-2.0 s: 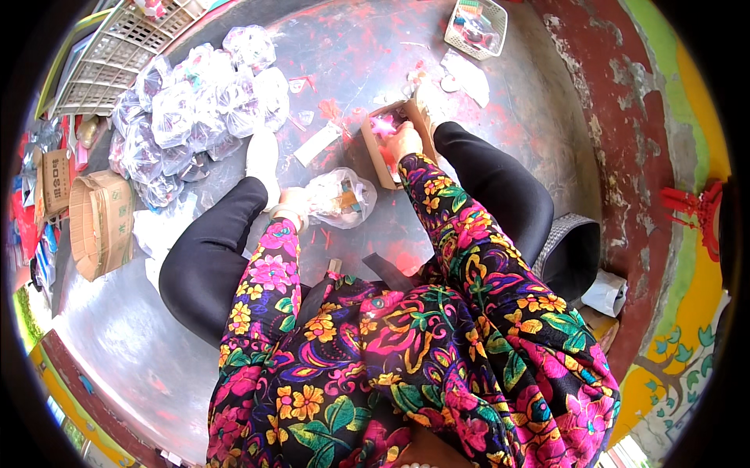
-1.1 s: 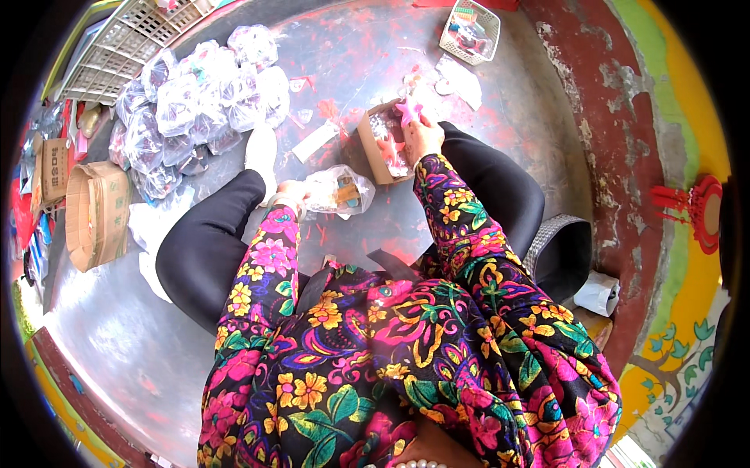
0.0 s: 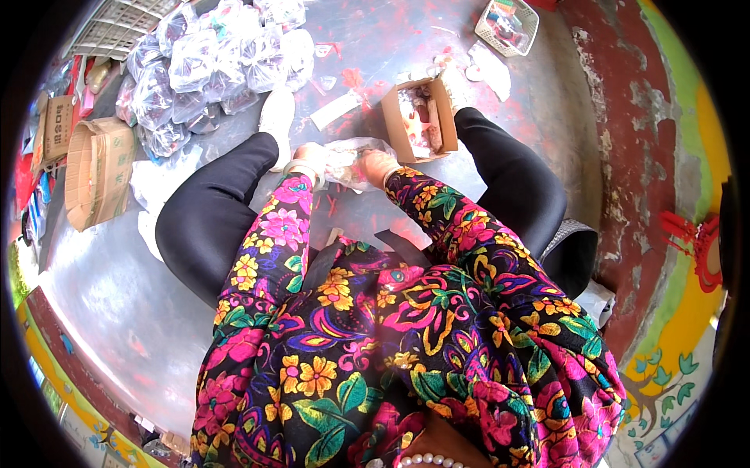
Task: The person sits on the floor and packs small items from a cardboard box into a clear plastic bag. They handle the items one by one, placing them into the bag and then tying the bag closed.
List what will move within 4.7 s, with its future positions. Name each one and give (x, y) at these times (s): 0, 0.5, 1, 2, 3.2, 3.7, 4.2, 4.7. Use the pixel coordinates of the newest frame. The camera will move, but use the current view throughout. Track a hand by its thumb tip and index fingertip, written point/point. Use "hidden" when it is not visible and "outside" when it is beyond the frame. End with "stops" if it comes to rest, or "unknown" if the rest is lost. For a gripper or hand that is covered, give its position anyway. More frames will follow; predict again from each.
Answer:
clear plastic bag: (348, 163) (356, 167) (353, 167) (350, 165) (349, 163) (346, 164) (351, 152) (350, 143)
red item in wrapper: (417, 129) (415, 128) (413, 128) (351, 166) (364, 161) (362, 159) (361, 147) (363, 141)
right hand: (366, 168)/(364, 165) (377, 139)/(374, 136) (410, 125)/(423, 118) (364, 160)/(366, 157) (377, 160)/(382, 164) (373, 168)/(380, 167) (381, 146)/(379, 147) (387, 151)/(386, 149)

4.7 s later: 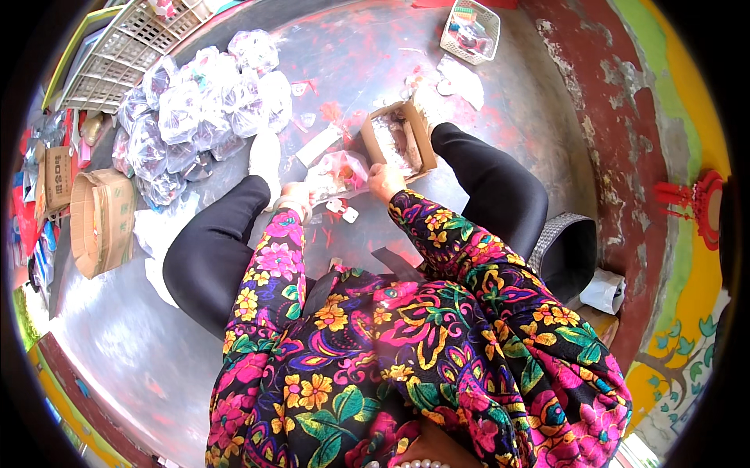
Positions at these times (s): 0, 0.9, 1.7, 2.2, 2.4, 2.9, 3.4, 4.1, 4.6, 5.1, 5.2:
clear plastic bag: (336, 175) (334, 188) (332, 177) (348, 163) (333, 174) (337, 179) (337, 181) (337, 178) (335, 178) (326, 179) (327, 179)
flat white rectangular packet: (319, 145) (311, 159) (364, 176) (313, 178) (314, 183) (334, 194) hidden hidden hidden hidden hidden
long beige item in wrapper: (411, 144) (411, 144) (411, 144) (411, 144) (411, 144) (411, 144) (409, 133) (406, 115) (335, 164) (324, 175) (325, 175)
left hand: (314, 189)/(314, 190) (328, 199)/(329, 200) (306, 178)/(308, 176) (305, 183)/(306, 183) (306, 183)/(308, 184) (310, 182)/(311, 185) (314, 180)/(315, 185) (314, 179)/(316, 180) (306, 178)/(309, 179) stops
right hand: (372, 178)/(371, 176) (322, 151)/(317, 142) (357, 164)/(357, 164) (324, 193)/(324, 189) (333, 197)/(331, 195) (399, 98)/(391, 94) (404, 163)/(408, 162) (413, 124)/(413, 125) (351, 164)/(348, 162) (344, 172)/(342, 171) (342, 173)/(341, 171)

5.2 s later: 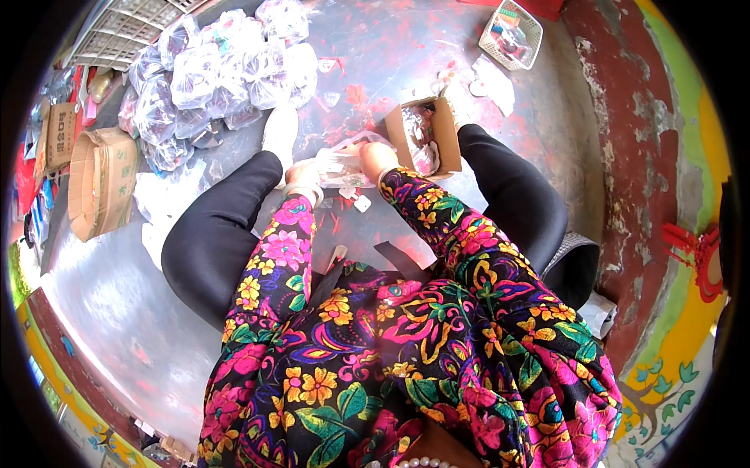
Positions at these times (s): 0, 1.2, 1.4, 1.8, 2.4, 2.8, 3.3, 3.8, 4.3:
small clear pinkish packet: hidden hidden (417, 154) (415, 121) (386, 114) (386, 126) (379, 119) (344, 154) (339, 158)
right hand: (360, 161)/(359, 158) (405, 151)/(414, 149) (415, 149)/(421, 144) (432, 124)/(429, 117) (416, 116)/(404, 105) (403, 119)/(396, 103) (396, 114)/(391, 106) (352, 161)/(344, 153) (343, 173)/(344, 153)

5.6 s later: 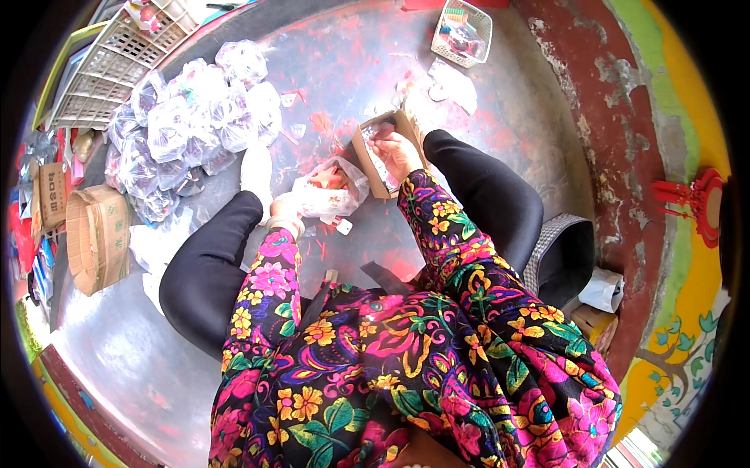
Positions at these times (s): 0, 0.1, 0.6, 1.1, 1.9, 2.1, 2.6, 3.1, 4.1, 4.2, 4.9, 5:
brown piece in clear wrapper: (381, 136) (370, 141) (334, 164) (314, 162) (306, 153) (308, 158) (335, 160) (319, 151) (316, 141) (315, 142) (330, 177) (329, 180)
right hand: (376, 141)/(374, 137) (369, 137)/(366, 131) (350, 145)/(354, 105) (321, 159)/(320, 109) (325, 136)/(315, 142) (325, 135)/(316, 144) (336, 134)/(329, 149) (335, 127)/(326, 142) (325, 137)/(317, 135) (324, 139)/(316, 137) (340, 178)/(339, 175) (340, 181)/(338, 179)

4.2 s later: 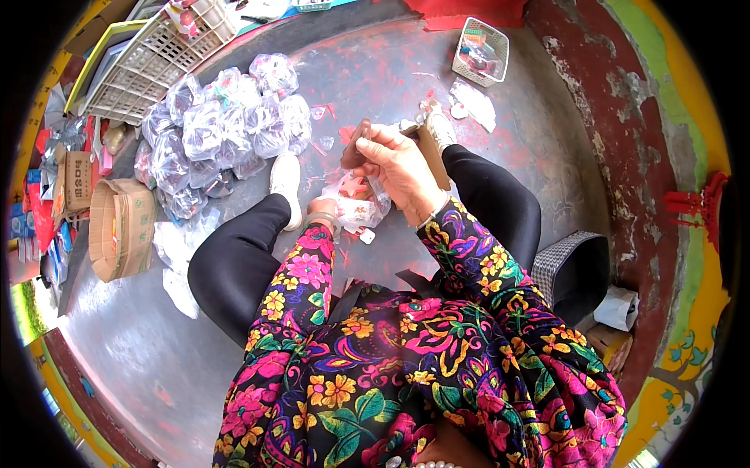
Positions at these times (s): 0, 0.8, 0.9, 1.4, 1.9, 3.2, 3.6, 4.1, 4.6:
brown piece in clear wrapper: (355, 144) (361, 185) (359, 189) (344, 189) hidden hidden hidden hidden hidden
clear packet with colorful header: hidden hidden hidden hidden hidden (404, 143) (363, 156) (366, 174) (345, 197)
right hand: (363, 142)/(356, 140) (371, 186)/(369, 183) (369, 190)/(367, 188) (353, 210)/(348, 211) (424, 158)/(427, 156) (420, 134)/(420, 138) (381, 157)/(378, 155) (380, 165)/(378, 162) (351, 204)/(348, 206)

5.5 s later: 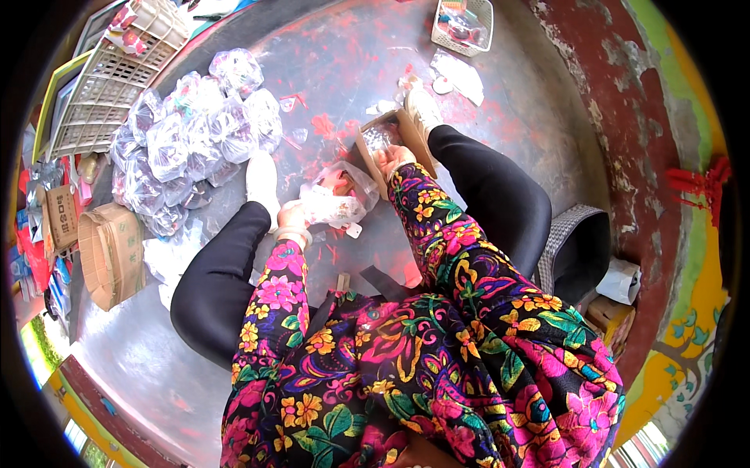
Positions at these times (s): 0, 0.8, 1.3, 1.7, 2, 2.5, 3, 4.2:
shiny silvery packet: (379, 138) (378, 132) (358, 135) (341, 192) (327, 196) (334, 193) (335, 192) hidden
right hand: (392, 146)/(385, 147) (388, 142)/(389, 137) (370, 139)/(367, 138) (349, 196)/(354, 198) (339, 187)/(339, 185) (395, 118)/(391, 119) (389, 133)/(394, 129) (349, 187)/(354, 180)

